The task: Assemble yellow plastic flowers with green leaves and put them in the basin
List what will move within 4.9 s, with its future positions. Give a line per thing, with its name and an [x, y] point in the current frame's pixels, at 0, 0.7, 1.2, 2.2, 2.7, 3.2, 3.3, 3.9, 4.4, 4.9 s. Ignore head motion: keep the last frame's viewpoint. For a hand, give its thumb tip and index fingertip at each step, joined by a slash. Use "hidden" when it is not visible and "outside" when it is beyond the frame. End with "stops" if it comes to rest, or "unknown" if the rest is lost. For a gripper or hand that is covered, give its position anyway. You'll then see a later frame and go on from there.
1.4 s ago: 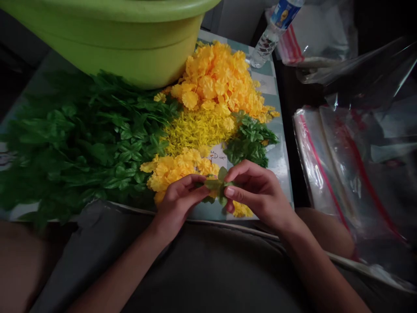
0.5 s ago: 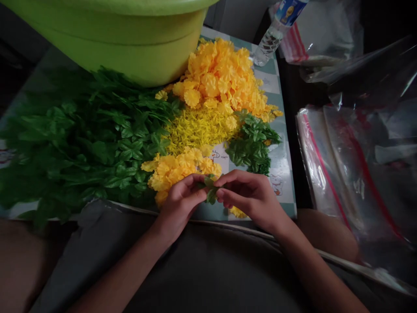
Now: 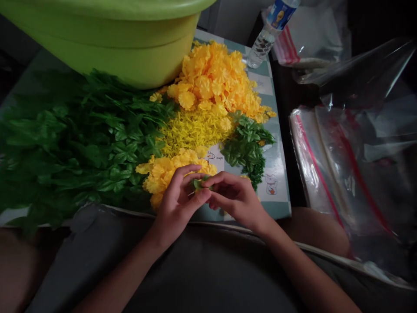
artificial flower sprig with green stem: [199, 185] [213, 190] [213, 190] [215, 196] [212, 203] [211, 207] [211, 208] [202, 208] [197, 207] [199, 196]
small green leaf piece: [201, 185] [213, 191] [214, 191] [217, 195] [215, 204] [213, 208] [213, 210] hidden hidden [199, 193]
tiny green plastic flower cap: hidden hidden hidden hidden [229, 199] [221, 201] [219, 202] [208, 204] [200, 203] [205, 197]
left hand: [210, 190]/[201, 170] [210, 184]/[215, 183] [211, 182]/[214, 180] [217, 188]/[218, 186] [213, 197]/[218, 194] [212, 202]/[218, 199] [212, 202]/[217, 200] [210, 206]/[217, 196] [202, 204]/[208, 197] [207, 201]/[204, 180]
right hand: [203, 196]/[201, 189] [262, 180]/[257, 179] [260, 175]/[254, 177] [255, 172]/[248, 171] [232, 200]/[230, 197] [223, 203]/[228, 201] [220, 208]/[222, 198] [208, 211]/[210, 208] [201, 213]/[200, 208] [205, 211]/[207, 203]

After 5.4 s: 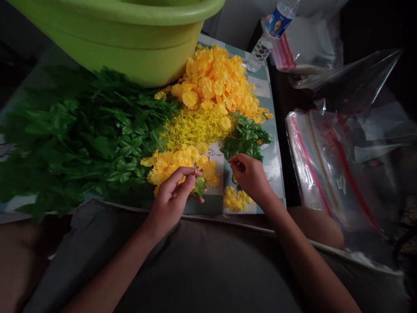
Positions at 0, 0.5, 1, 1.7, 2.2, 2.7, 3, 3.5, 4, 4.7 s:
artificial flower sprig with green stem: [199, 185] [195, 187] [199, 195] [204, 192] [213, 197] [208, 195] [205, 196] [205, 197] [205, 199] [207, 184]
left hand: [197, 175]/[201, 177] [185, 177]/[189, 176] [189, 167]/[186, 175] [193, 166]/[193, 176] [212, 192]/[218, 188] [217, 194]/[220, 190] [219, 195]/[219, 191] [214, 193]/[225, 185] [208, 188]/[214, 177] [208, 180]/[211, 172]
right hand: [234, 166]/[227, 165] [223, 176]/[218, 178] [227, 175]/[225, 177] [223, 173]/[223, 175] [222, 184]/[223, 184] [222, 192]/[220, 194] [221, 193]/[218, 195] [216, 195]/[215, 194] [221, 170]/[218, 174] [224, 153]/[228, 157]

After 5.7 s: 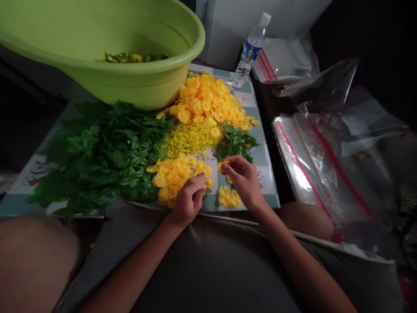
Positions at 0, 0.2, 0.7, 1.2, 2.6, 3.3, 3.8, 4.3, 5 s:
artificial flower sprig with green stem: [205, 191] [202, 194] [197, 196] [195, 194] [196, 191] [200, 201] [197, 197] [191, 196] [194, 199]
pale yellow flower petal: [223, 167] [221, 168] [210, 182] [206, 186] [204, 194] [203, 197] [199, 195] [193, 194] [196, 196]
left hand: [204, 187]/[208, 187] [200, 189]/[203, 182] [197, 189]/[201, 188] [204, 188]/[207, 187] [202, 192]/[199, 201] [206, 196]/[199, 202] [200, 194]/[194, 199] [193, 200]/[186, 197] [197, 203]/[189, 201]
right hand: [222, 165]/[224, 164] [218, 166]/[220, 166] [213, 176]/[212, 181] [210, 188]/[214, 184] [203, 200]/[204, 196] [216, 180]/[215, 181] [224, 166]/[221, 168] [222, 159]/[221, 162] [206, 173]/[206, 173]

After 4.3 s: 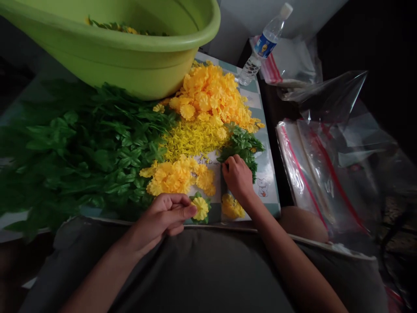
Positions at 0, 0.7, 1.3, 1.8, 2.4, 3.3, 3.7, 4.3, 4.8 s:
yellow flower petal with stamen: hidden hidden hidden [215, 181] [211, 185] [211, 196] [210, 200] [207, 201] [208, 194]
left hand: [200, 219]/[191, 213] [206, 221]/[194, 217] [207, 217]/[195, 216] [205, 217]/[195, 212] [204, 209]/[197, 209] [207, 213]/[201, 206] [208, 214]/[201, 207] [205, 200]/[202, 210] [208, 206]/[199, 211]
right hand: [226, 164]/[225, 167] [209, 179]/[209, 179] [215, 175]/[212, 160] [214, 184]/[218, 180] [217, 190]/[218, 183] [215, 204]/[212, 199] [213, 205]/[208, 202] [206, 207]/[202, 202] [215, 197]/[211, 189]

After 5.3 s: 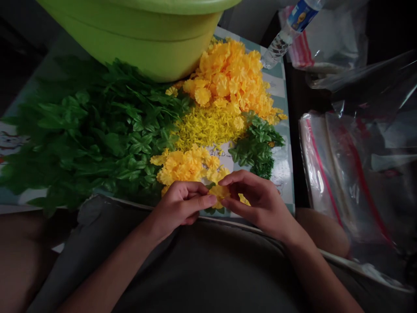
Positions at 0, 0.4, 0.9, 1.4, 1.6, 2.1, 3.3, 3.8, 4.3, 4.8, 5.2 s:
pale yellow flower petal: [217, 197] [214, 198] [217, 201] [215, 205] [217, 206] [221, 205] [220, 201] [218, 201] [219, 202] [221, 202] [218, 202]
yellow flower petal with stamen: [222, 192] [217, 198] [220, 199] [220, 202] [224, 204] [245, 205] [226, 200] [222, 200] [223, 200] [254, 182] hidden
left hand: [219, 197]/[211, 203] [211, 184]/[193, 205] [211, 193]/[203, 204] [216, 190]/[207, 207] [219, 200]/[211, 207] [225, 204]/[213, 211] [218, 199]/[216, 205] [216, 197]/[215, 203] [219, 198]/[218, 203] [219, 199]/[215, 205] [216, 197]/[213, 202]
right hand: [223, 200]/[221, 188] [222, 200]/[217, 199] [222, 204]/[215, 189] [220, 210]/[222, 202] [220, 209]/[226, 205] [254, 210]/[256, 205] [231, 207]/[232, 199] [228, 208]/[224, 200] [227, 211]/[224, 205] [255, 186]/[260, 186] [225, 207]/[221, 196]

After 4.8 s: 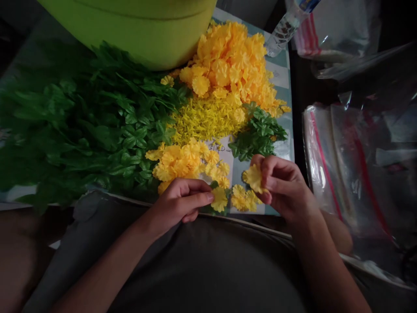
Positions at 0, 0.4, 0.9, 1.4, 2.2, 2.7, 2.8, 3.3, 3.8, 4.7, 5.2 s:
artificial flower sprig with green stem: [214, 197] [210, 197] [208, 197] [207, 195] [211, 202] [213, 200] [213, 200] [213, 179] [223, 170] [216, 179] [213, 170]
pale yellow flower petal: [220, 199] [216, 199] [217, 196] [217, 195] [224, 199] [235, 188] [236, 189] [240, 195] [247, 204] [236, 185] [230, 178]
left hand: [217, 196]/[212, 202] [214, 194]/[211, 200] [215, 198]/[216, 194] [214, 197]/[218, 196] [218, 196]/[219, 198] [215, 192]/[218, 194] [215, 193]/[219, 194] [208, 176]/[210, 177] [248, 192]/[246, 204] [235, 185]/[236, 188] [220, 177]/[222, 177]
right hand: [255, 183]/[261, 182] [223, 205]/[219, 193] [218, 206]/[218, 188] [217, 206]/[216, 176] [222, 206]/[218, 186] [226, 196]/[234, 188] [228, 196]/[236, 190] [242, 185]/[243, 195] [252, 194]/[246, 201] [236, 189]/[238, 190] [246, 182]/[247, 188]

